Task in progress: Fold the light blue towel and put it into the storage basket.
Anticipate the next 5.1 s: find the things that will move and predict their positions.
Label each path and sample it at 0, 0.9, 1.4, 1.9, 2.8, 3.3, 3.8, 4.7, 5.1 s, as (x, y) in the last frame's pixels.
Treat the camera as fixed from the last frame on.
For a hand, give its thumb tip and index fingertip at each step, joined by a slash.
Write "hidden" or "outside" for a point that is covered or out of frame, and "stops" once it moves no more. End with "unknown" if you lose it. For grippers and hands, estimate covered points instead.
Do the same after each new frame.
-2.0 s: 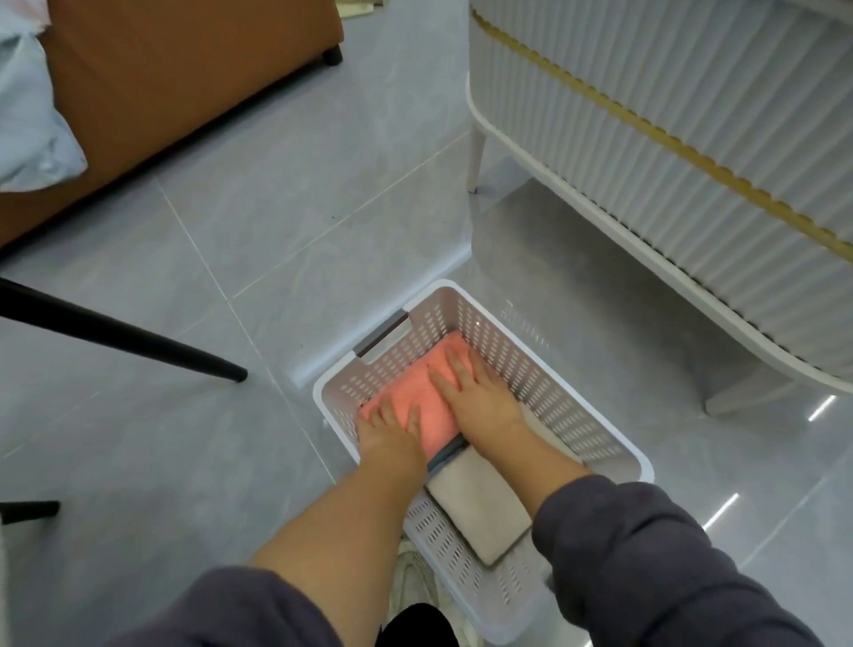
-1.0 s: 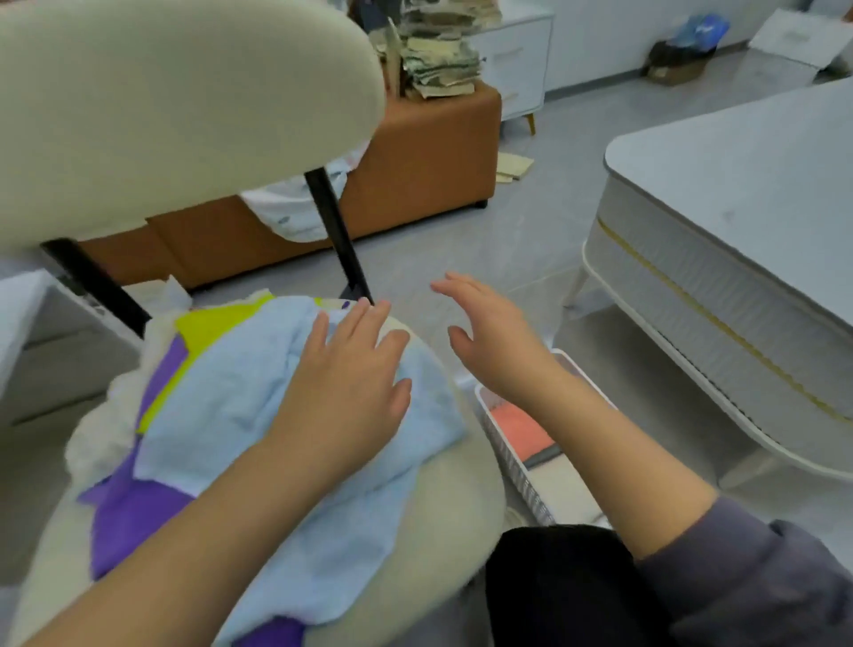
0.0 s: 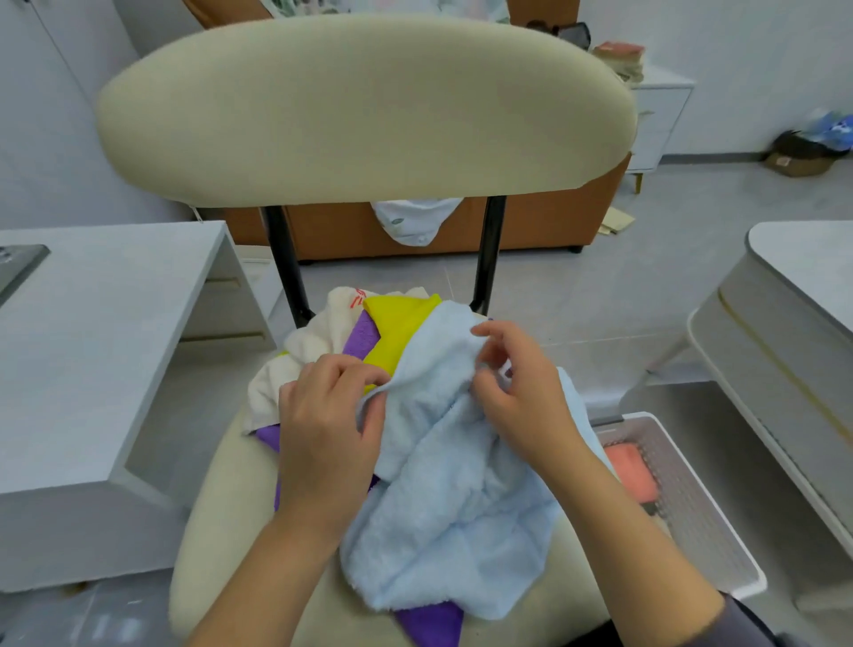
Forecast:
light blue striped towel: (453, 460) (459, 427) (773, 275) hidden hidden hidden hidden outside (427, 204)
left hand: (378, 389)/(382, 381) (309, 237)/(318, 240) unknown
right hand: (484, 369)/(468, 333) (515, 394)/(535, 391) unknown

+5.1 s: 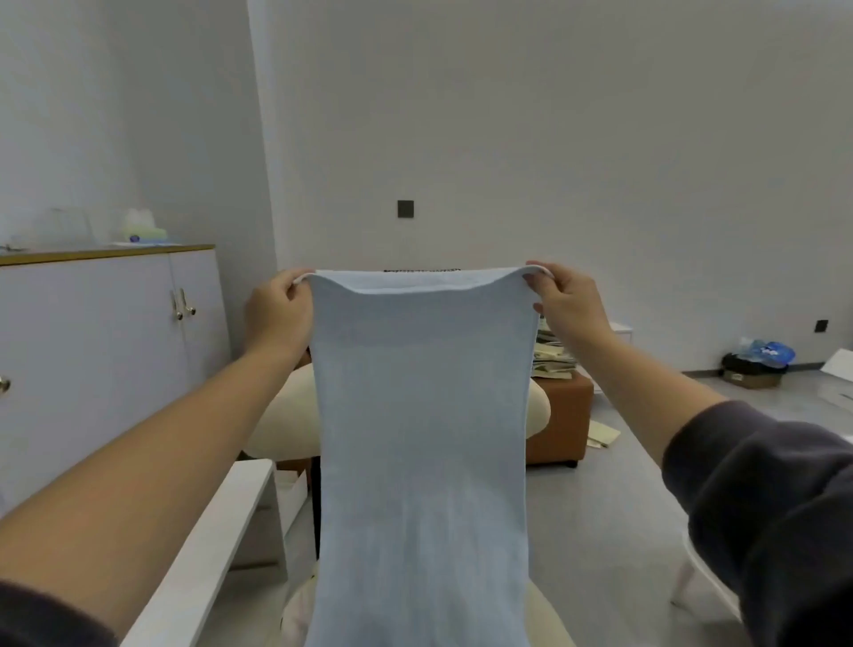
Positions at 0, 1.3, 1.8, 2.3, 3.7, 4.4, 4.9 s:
light blue striped towel: (421, 480) outside outside outside outside outside (417, 595)
left hand: (297, 280)/(311, 271) outside outside outside outside outside (294, 559)/(303, 548)
right hand: (533, 271)/(520, 264) outside outside outside outside outside (552, 539)/(550, 533)

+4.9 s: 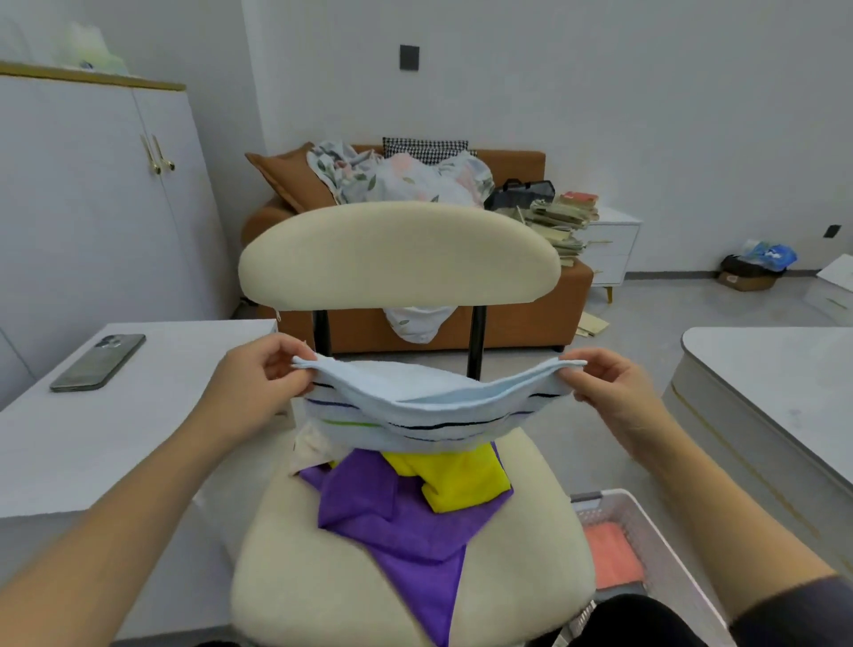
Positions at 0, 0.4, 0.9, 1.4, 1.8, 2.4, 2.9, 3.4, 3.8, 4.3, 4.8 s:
light blue striped towel: (424, 407) (424, 369) (432, 368) (428, 342) (426, 359) (420, 364) (422, 367) (429, 263) (430, 276) (440, 257) (431, 297)
left hand: (306, 374)/(315, 363) (303, 300)/(306, 302) (306, 301)/(307, 310) (298, 287)/(307, 284) (317, 308)/(309, 312) (299, 319)/(297, 322) (303, 321)/(301, 327) (270, 141)/(274, 129) (216, 30)/(229, 34) (219, 68)/(248, 73) (238, 79)/(234, 79)
right hand: (555, 368)/(553, 363) (555, 352)/(551, 341) (562, 335)/(576, 336) (551, 280)/(557, 281) (530, 311)/(542, 308) (542, 322)/(542, 321) (544, 317)/(552, 318) (597, 156)/(613, 152) (603, 72)/(630, 62) (617, 80)/(633, 81) (631, 98)/(634, 101)

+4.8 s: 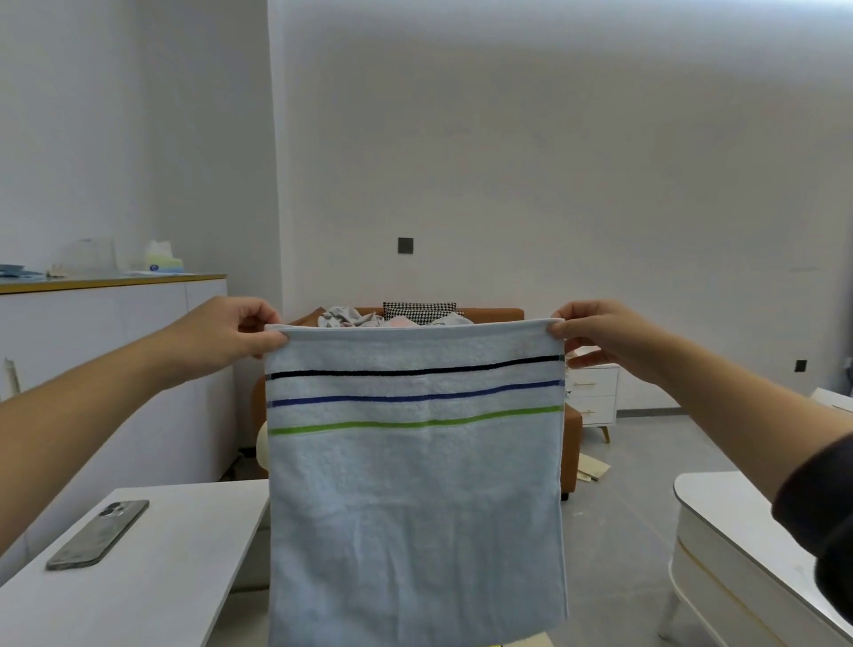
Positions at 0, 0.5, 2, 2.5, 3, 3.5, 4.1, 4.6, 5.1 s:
light blue striped towel: (417, 480) (407, 458) (412, 468) (417, 438) outside (411, 645) outside outside outside
left hand: (290, 337)/(288, 337) (295, 344)/(273, 351) (300, 334)/(314, 344) (301, 332)/(313, 348) (264, 591)/(282, 606) (296, 563)/(304, 582) (310, 580)/(312, 602) (316, 577)/(322, 580) (315, 567)/(321, 571)
right hand: (547, 332)/(550, 334) (545, 331)/(541, 337) (525, 345)/(520, 350) (536, 345)/(527, 352) (545, 577)/(539, 590) (519, 549)/(511, 563) (491, 577)/(490, 590) (490, 565)/(479, 571) (496, 569)/(487, 578)

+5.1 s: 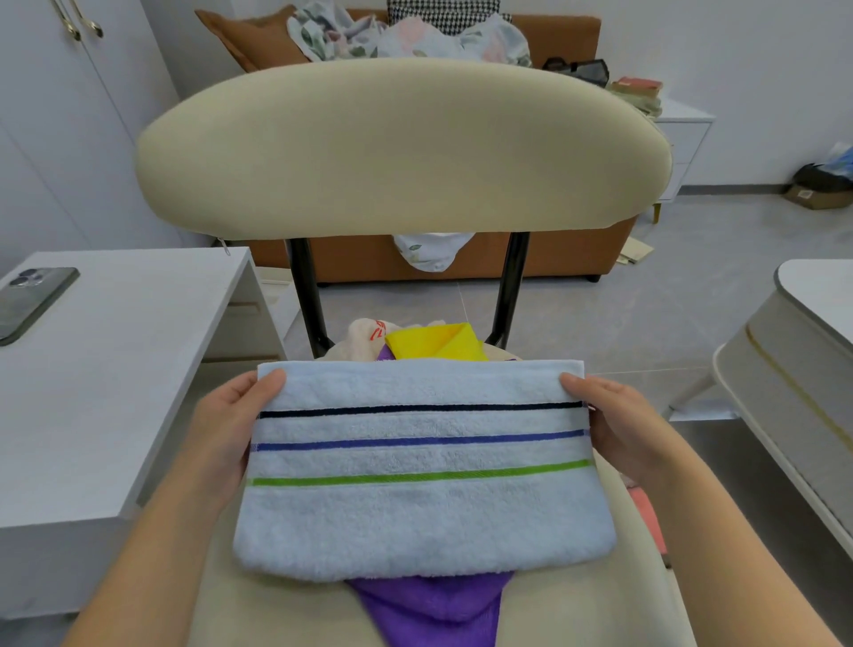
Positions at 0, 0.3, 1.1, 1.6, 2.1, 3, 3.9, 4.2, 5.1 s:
light blue striped towel: (424, 470) (425, 466) (428, 466) (430, 471) (425, 458) (410, 413) (397, 519) (399, 496) (426, 440)
left hand: (284, 372)/(297, 376) (283, 375)/(275, 368) (263, 360)/(275, 387) (308, 443)/(313, 431) (238, 432)/(260, 413) (352, 480)/(369, 462) outside/(349, 569) (304, 555)/(277, 528) (347, 415)/(338, 452)
right hand: (558, 381)/(540, 389) (562, 375)/(563, 360) (583, 353)/(581, 379) (563, 418)/(539, 419) (598, 347)/(584, 350) (419, 251)/(399, 248) (456, 598)/(461, 509) (464, 589)/(457, 517) (508, 440)/(518, 483)

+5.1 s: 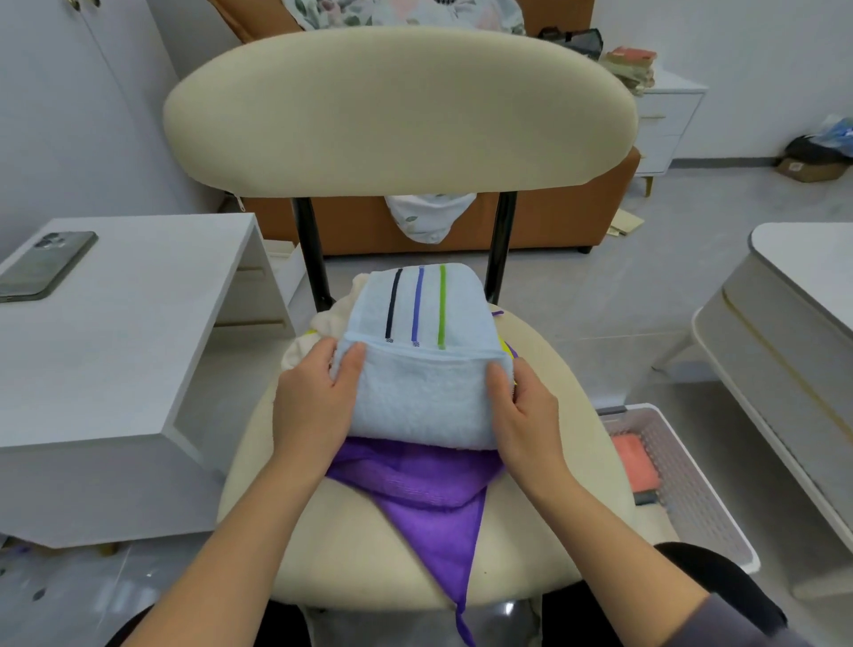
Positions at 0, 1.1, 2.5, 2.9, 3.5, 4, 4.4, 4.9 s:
light blue striped towel: (422, 363) (422, 354) (424, 308) (438, 286) (431, 421) (436, 412) (435, 407) (443, 410)
left hand: (355, 342)/(348, 373) (327, 392)/(365, 347) (367, 316)/(375, 273) (348, 305)/(372, 233) (380, 415)/(372, 404) (373, 362)/(366, 383) (387, 373)/(340, 360) (417, 462)/(415, 336)
right hand: (492, 363)/(500, 397) (490, 397)/(482, 352) (483, 310)/(471, 289) (526, 283)/(510, 240) (497, 439)/(481, 433) (489, 415)/(496, 435) (487, 384)/(504, 366) (488, 384)/(501, 293)

